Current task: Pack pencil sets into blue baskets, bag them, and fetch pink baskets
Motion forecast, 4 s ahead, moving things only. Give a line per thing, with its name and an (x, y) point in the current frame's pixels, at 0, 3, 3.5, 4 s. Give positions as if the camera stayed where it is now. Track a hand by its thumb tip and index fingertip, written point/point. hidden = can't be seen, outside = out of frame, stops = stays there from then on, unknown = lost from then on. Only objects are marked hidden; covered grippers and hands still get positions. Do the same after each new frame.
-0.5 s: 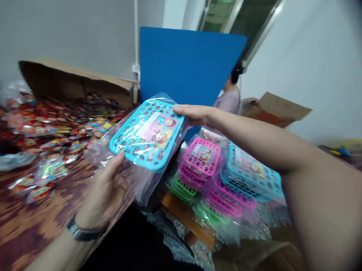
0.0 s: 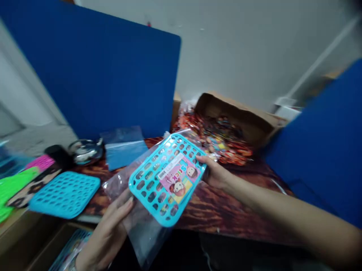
blue basket in clear plastic bag: (168, 180) outside stops
left hand: (126, 203)/(135, 188) (98, 267)/outside outside (107, 265)/(109, 269)

